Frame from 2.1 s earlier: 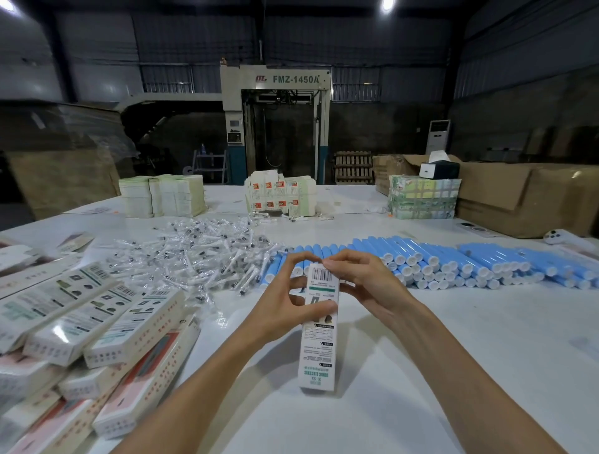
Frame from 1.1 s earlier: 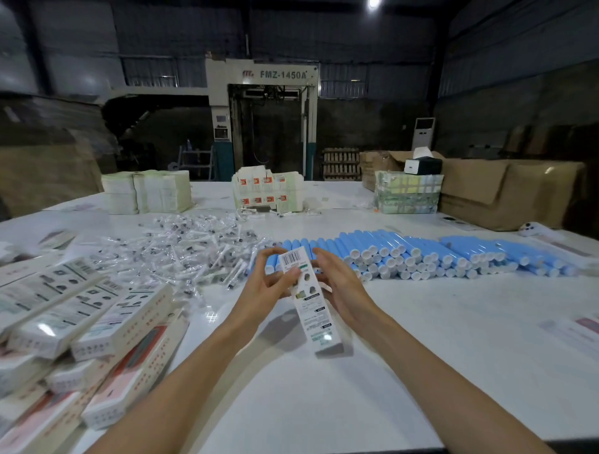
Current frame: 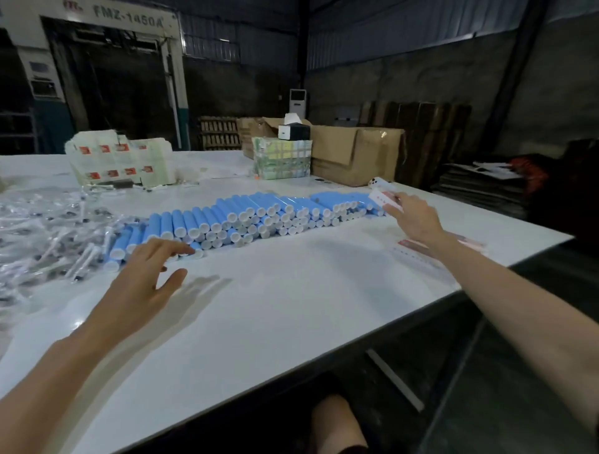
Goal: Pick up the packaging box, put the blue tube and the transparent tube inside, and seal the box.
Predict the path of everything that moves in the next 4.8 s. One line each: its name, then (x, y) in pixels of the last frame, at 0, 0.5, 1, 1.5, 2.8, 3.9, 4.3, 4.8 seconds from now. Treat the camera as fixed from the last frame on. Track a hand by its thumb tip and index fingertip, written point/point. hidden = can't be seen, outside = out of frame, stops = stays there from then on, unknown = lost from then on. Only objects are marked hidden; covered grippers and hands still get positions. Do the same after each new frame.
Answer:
white printed packaging box: (388, 200) (448, 226) (458, 235) (458, 235) hidden hidden hidden hidden
white printed packaging box: outside outside outside outside (6, 268) (124, 257) (133, 263) (145, 267)
blue tube: hidden hidden hidden hidden hidden hidden (193, 217) (196, 163)
left hand: (182, 273)/(193, 254) (184, 277)/(198, 262) (184, 281)/(198, 269) (155, 270)/(169, 265) (29, 294)/outside (125, 241)/(129, 243) (137, 248)/(141, 247) (153, 252)/(155, 248)
right hand: (388, 205)/(395, 201) (442, 228)/(451, 223) (391, 209)/(397, 207) (196, 212)/(203, 225) (154, 264)/(165, 278) (193, 231)/(196, 229) (190, 227)/(205, 213) (184, 181)/(177, 180)

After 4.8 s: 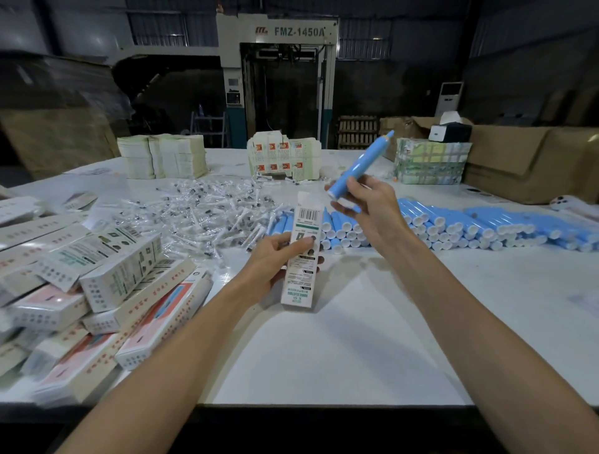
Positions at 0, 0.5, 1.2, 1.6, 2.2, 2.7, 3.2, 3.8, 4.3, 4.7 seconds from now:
white printed packaging box: (302, 255) (306, 258) (285, 248) (260, 237) (271, 237) (314, 261) (318, 261) (312, 257) (319, 264) (323, 272)
blue tube: (360, 166) (335, 182) hidden hidden hidden hidden hidden hidden hidden hidden
transparent wrapped tube: hidden hidden hidden hidden hidden (355, 172) (319, 192) hidden hidden hidden
left hand: (311, 242)/(310, 238) (314, 245)/(314, 239) (291, 231)/(294, 231) (260, 221)/(264, 219) (274, 223)/(276, 220) (322, 247)/(322, 242) (327, 248)/(325, 243) (320, 243)/(313, 231) (323, 243)/(308, 205) (328, 250)/(315, 221)
right hand: (346, 181)/(340, 180) (323, 193)/(324, 201) (323, 201)/(320, 203) (271, 230)/(264, 220) (289, 214)/(282, 213) (350, 177)/(361, 156) (318, 194)/(316, 182) (322, 228)/(325, 208) (327, 231)/(321, 213) (328, 235)/(320, 224)

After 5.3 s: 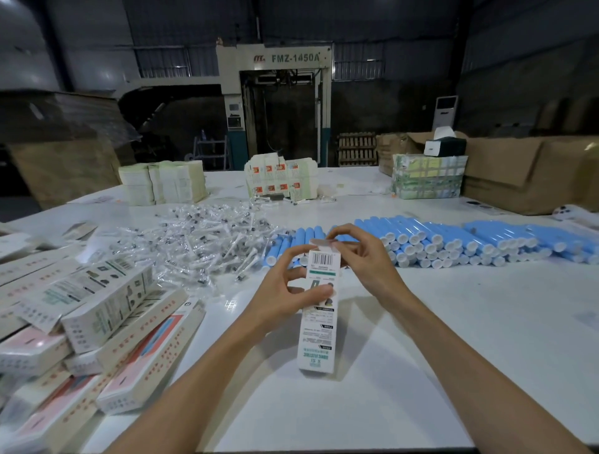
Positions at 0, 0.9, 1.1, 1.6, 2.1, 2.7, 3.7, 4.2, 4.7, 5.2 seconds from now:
white printed packaging box: (320, 309) (317, 309) (313, 307) (313, 311) (312, 311) (316, 316) (305, 309) (307, 314) (306, 297) (365, 297)
left hand: (331, 285)/(316, 248) (330, 282)/(312, 248) (325, 279)/(306, 247) (327, 281)/(308, 250) (328, 289)/(308, 249) (330, 292)/(310, 245) (306, 257)/(294, 244) (305, 257)/(300, 247) (296, 250)/(290, 242) (307, 266)/(305, 237)
right hand: (333, 241)/(328, 240) (334, 239)/(326, 245) (331, 240)/(320, 239) (331, 238)/(318, 248) (325, 245)/(323, 246) (330, 253)/(329, 256) (314, 254)/(308, 243) (314, 255)/(309, 249) (316, 250)/(305, 241) (347, 256)/(344, 244)

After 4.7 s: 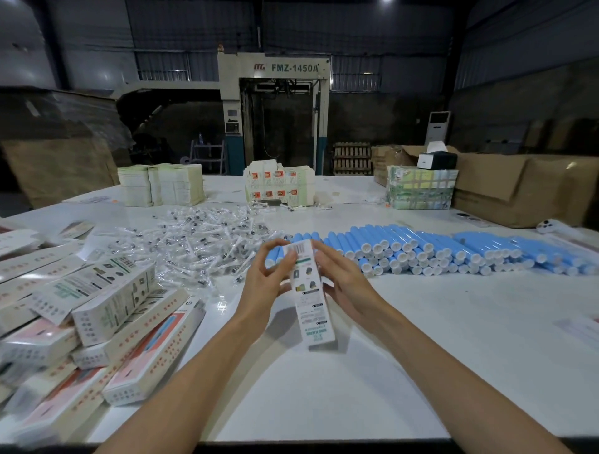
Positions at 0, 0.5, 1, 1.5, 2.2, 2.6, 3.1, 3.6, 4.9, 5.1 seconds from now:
white printed packaging box: (310, 294) (363, 295) (598, 270) outside outside hidden hidden hidden hidden hidden
white printed packaging box: (114, 302) (114, 302) (114, 302) (114, 302) (114, 302) (114, 302) (114, 302) (135, 300) (298, 286) (282, 283)
left hand: (296, 253)/(291, 246) (307, 268)/(305, 240) (321, 299)/(339, 285) (320, 304)/(336, 310) (310, 298)/(324, 298) (294, 295)/(305, 293) (176, 290)/(161, 275) (173, 303)/(153, 293) (287, 270)/(292, 271) (283, 263)/(287, 265)
right hand: (315, 253)/(305, 245) (345, 260)/(341, 249) (588, 276)/outside outside (401, 245)/(400, 254) (313, 271)/(318, 288) (309, 273)/(316, 292) (312, 271)/(311, 288) (319, 238)/(317, 240) (320, 231)/(321, 235)

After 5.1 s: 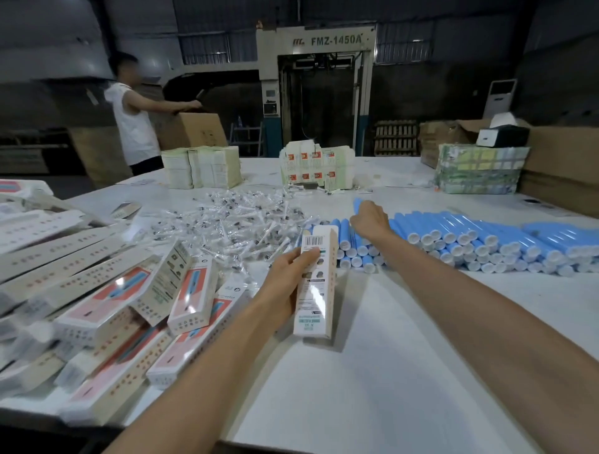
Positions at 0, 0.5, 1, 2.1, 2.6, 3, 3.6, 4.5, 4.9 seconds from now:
white printed packaging box: (317, 282) (327, 294) (324, 300) (256, 252) (320, 287) (340, 301) (336, 305) (326, 300) (333, 300)
blue tube: (358, 210) (361, 188) (347, 211) hidden hidden hidden hidden hidden hidden
transparent wrapped tube: hidden hidden hidden hidden (383, 186) (337, 201) (336, 219) hidden hidden
left hand: (319, 253)/(324, 255) (335, 254)/(325, 234) (337, 256)/(331, 239) (281, 230)/(278, 225) (328, 253)/(323, 239) (342, 256)/(338, 245) (345, 258)/(341, 245) (335, 255)/(310, 224) (337, 254)/(316, 222)
right hand: (361, 218)/(362, 222) (356, 191)/(392, 157) (343, 217)/(352, 180) (277, 249)/(263, 263) (384, 178)/(397, 166) (338, 193)/(348, 177) (336, 216)/(331, 202) (326, 240)/(322, 231) (342, 248)/(351, 223)

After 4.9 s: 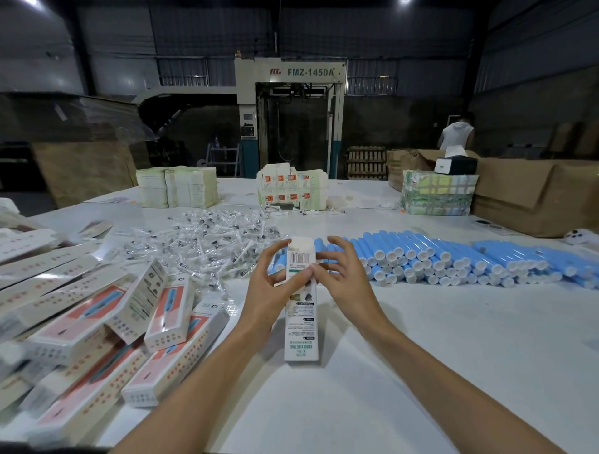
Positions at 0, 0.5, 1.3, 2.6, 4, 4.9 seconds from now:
white printed packaging box: (301, 303) (304, 307) (307, 319) (307, 322) (306, 314) (314, 304)
left hand: (310, 269)/(290, 240) (304, 263)/(300, 242) (313, 272)/(312, 257) (320, 278)/(309, 249) (309, 268)/(302, 250) (303, 266)/(296, 254)
right hand: (314, 264)/(322, 241) (317, 268)/(311, 252) (329, 257)/(327, 252) (327, 265)/(328, 263) (320, 260)/(315, 251) (322, 260)/(305, 266)

